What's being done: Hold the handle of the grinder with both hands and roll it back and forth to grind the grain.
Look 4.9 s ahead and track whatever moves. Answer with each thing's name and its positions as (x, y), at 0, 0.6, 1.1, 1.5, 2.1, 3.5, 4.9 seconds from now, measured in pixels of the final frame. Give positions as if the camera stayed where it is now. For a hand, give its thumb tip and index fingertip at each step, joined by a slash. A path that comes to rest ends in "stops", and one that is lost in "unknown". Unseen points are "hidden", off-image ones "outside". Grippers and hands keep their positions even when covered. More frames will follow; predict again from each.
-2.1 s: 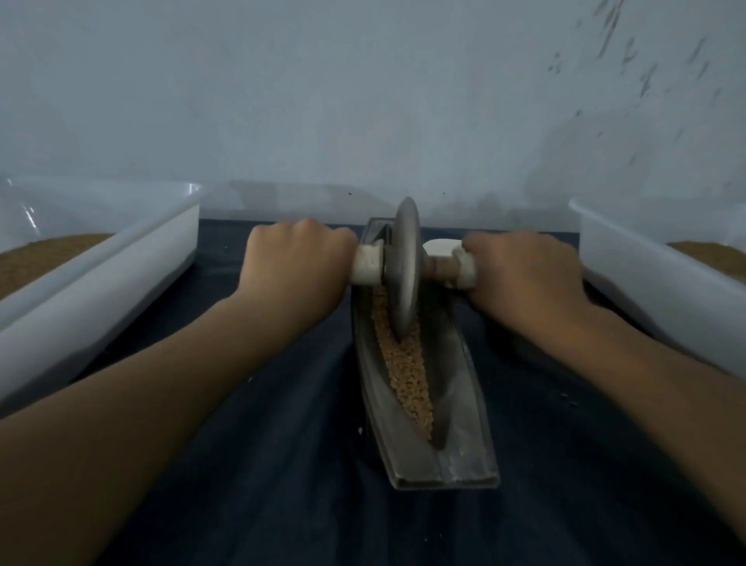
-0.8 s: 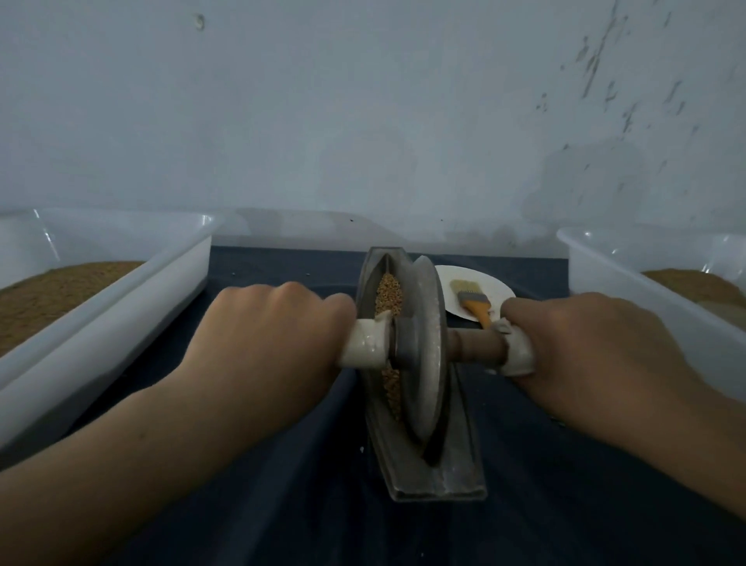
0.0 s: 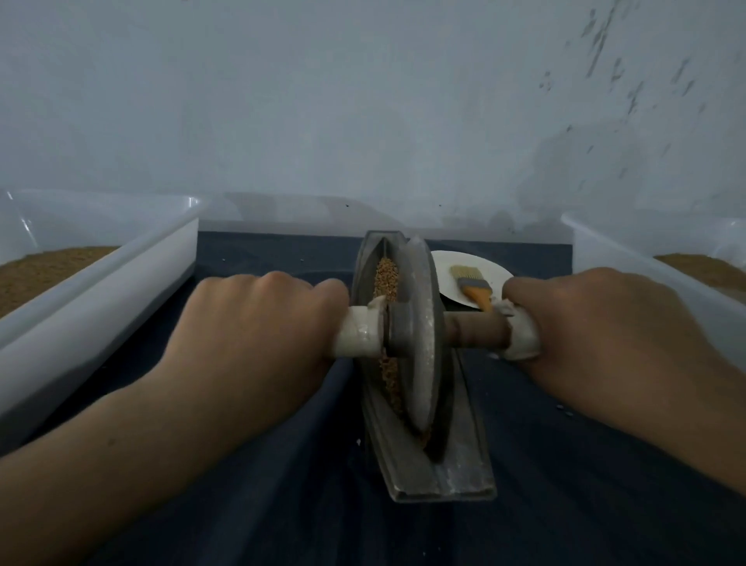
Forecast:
metal grinding wheel with wooden handles: (420, 331) (406, 297) (395, 265) (415, 316) (396, 278) (403, 257) (400, 289)
left hand: (307, 344)/(302, 320) (325, 302)/(320, 293) (325, 272)/(320, 270) (315, 325)/(306, 309) (323, 290)/(311, 282) (332, 252)/(332, 249) (319, 287)/(315, 285)
right hand: (507, 349)/(522, 328) (476, 305)/(490, 296) (466, 269)/(466, 265) (491, 332)/(506, 313) (469, 286)/(477, 278) (452, 265)/(464, 269) (467, 290)/(479, 283)

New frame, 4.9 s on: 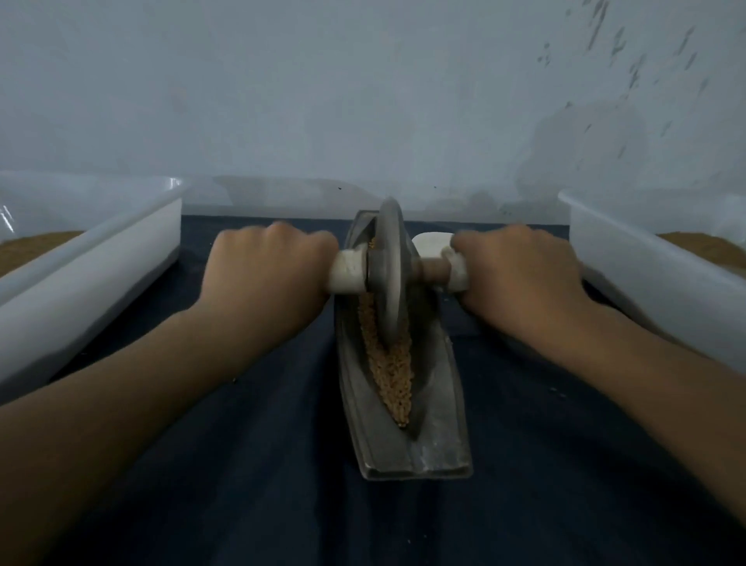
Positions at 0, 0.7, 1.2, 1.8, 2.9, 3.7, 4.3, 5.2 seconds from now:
metal grinding wheel with wooden handles: (390, 271) (398, 293) (400, 291) (391, 246) (412, 318) (404, 315) (391, 265) (393, 293)
left hand: (306, 270)/(301, 267) (300, 297)/(295, 287) (306, 292)/(298, 280) (322, 245)/(321, 244) (303, 326)/(280, 306) (298, 333)/(276, 316) (319, 263)/(312, 264) (305, 298)/(296, 292)
right hand: (460, 271)/(472, 264) (473, 298)/(492, 285) (476, 301)/(499, 290) (451, 257)/(465, 254) (507, 334)/(530, 312) (500, 326)/(534, 307) (455, 272)/(472, 266) (476, 300)/(504, 289)

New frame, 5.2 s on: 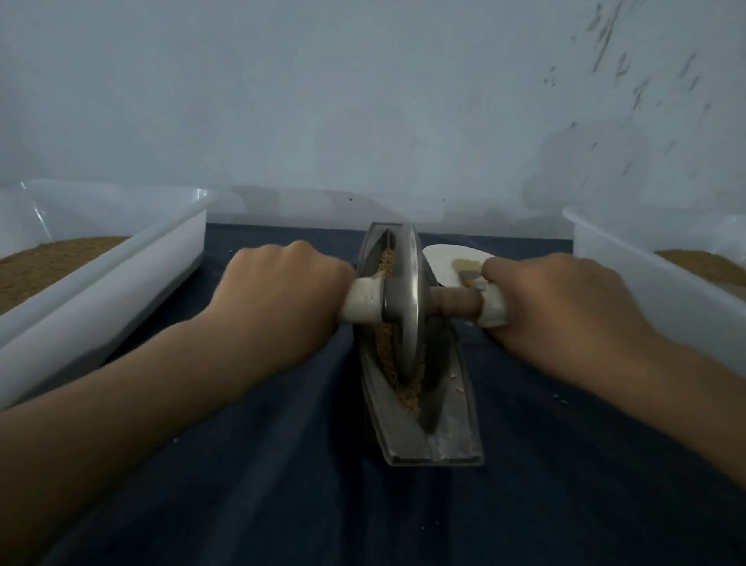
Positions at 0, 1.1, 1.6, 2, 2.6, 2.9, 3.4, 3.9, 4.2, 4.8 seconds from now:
metal grinding wheel with wooden handles: (407, 301) (408, 299) (406, 292) (407, 275) (424, 310) (395, 245) (417, 308) (413, 291) (413, 306) (419, 315)
left hand: (324, 304)/(318, 298) (318, 304)/(310, 294) (318, 307)/(311, 292) (333, 270)/(328, 269) (306, 314)/(301, 301) (336, 245)/(331, 239) (323, 306)/(315, 295) (334, 283)/(330, 277) (314, 308)/(315, 294) (310, 320)/(302, 306)
right hand: (484, 309)/(510, 300) (483, 311)/(499, 297) (476, 307)/(490, 297) (448, 286)/(448, 278) (493, 326)/(497, 306) (464, 252)/(455, 247) (483, 323)/(489, 304) (469, 305)/(477, 295) (482, 310)/(488, 295) (498, 334)/(511, 315)

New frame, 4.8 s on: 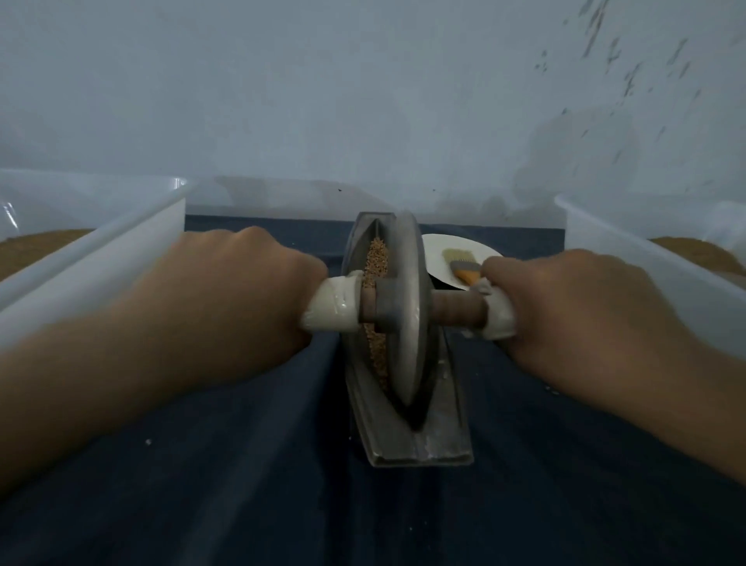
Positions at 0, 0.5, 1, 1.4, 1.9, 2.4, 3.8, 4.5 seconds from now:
metal grinding wheel with wooden handles: (407, 307) (390, 251) (389, 263) (397, 292) (393, 238) (397, 299) (405, 309) (407, 309)
left hand: (293, 314)/(283, 299) (326, 242)/(317, 239) (314, 259)/(307, 255) (306, 303)/(295, 289) (327, 230)/(322, 225) (308, 306)/(291, 295) (291, 324)/(278, 306) (293, 324)/(280, 303)
right hand: (489, 325)/(503, 306) (458, 256)/(454, 247) (462, 268)/(460, 258) (480, 311)/(486, 295) (448, 249)/(450, 249) (485, 304)/(487, 287) (492, 323)/(507, 301) (495, 329)/(507, 302)

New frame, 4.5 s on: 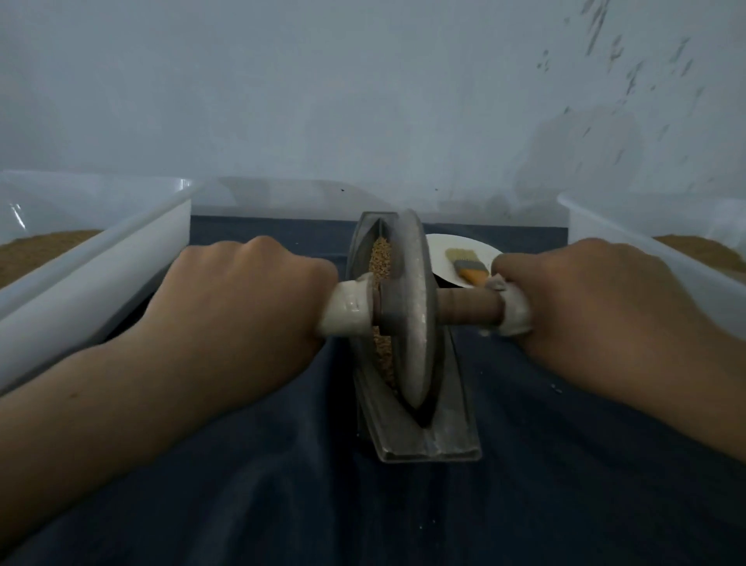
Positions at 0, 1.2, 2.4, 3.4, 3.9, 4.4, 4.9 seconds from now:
metal grinding wheel with wooden handles: (413, 307) (391, 248) (388, 263) (386, 261) (395, 244) (408, 298) (397, 284)
left hand: (300, 322)/(287, 301) (331, 242)/(326, 237) (322, 263)/(311, 259) (325, 266)/(311, 264) (331, 241)/(329, 238) (303, 307)/(294, 294) (308, 294)/(301, 285)
right hand: (499, 327)/(512, 299) (460, 256)/(454, 249) (475, 273)/(473, 261) (466, 269)/(458, 260) (438, 253)/(436, 250) (492, 309)/(501, 293) (474, 294)/(478, 284)

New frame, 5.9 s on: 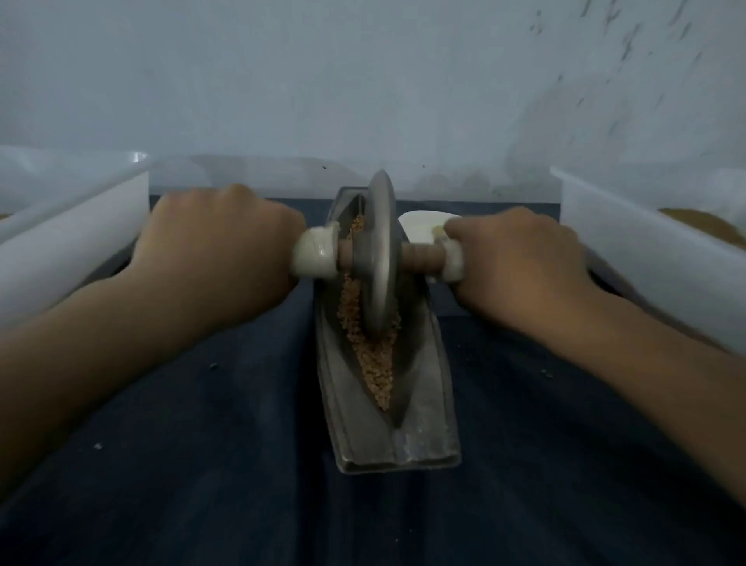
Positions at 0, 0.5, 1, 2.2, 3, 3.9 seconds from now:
metal grinding wheel with wooden handles: (380, 254) (383, 285) (366, 238) (369, 224) (369, 210) (379, 261)
left hand: (285, 249)/(273, 242) (269, 291)/(244, 281) (290, 249)/(276, 246) (289, 225)/(277, 226) (287, 213)/(288, 210) (276, 273)/(265, 265)
right hand: (451, 263)/(459, 250) (504, 313)/(504, 289) (450, 255)/(448, 242) (443, 234)/(444, 225) (447, 223)/(438, 215) (460, 277)/(459, 262)

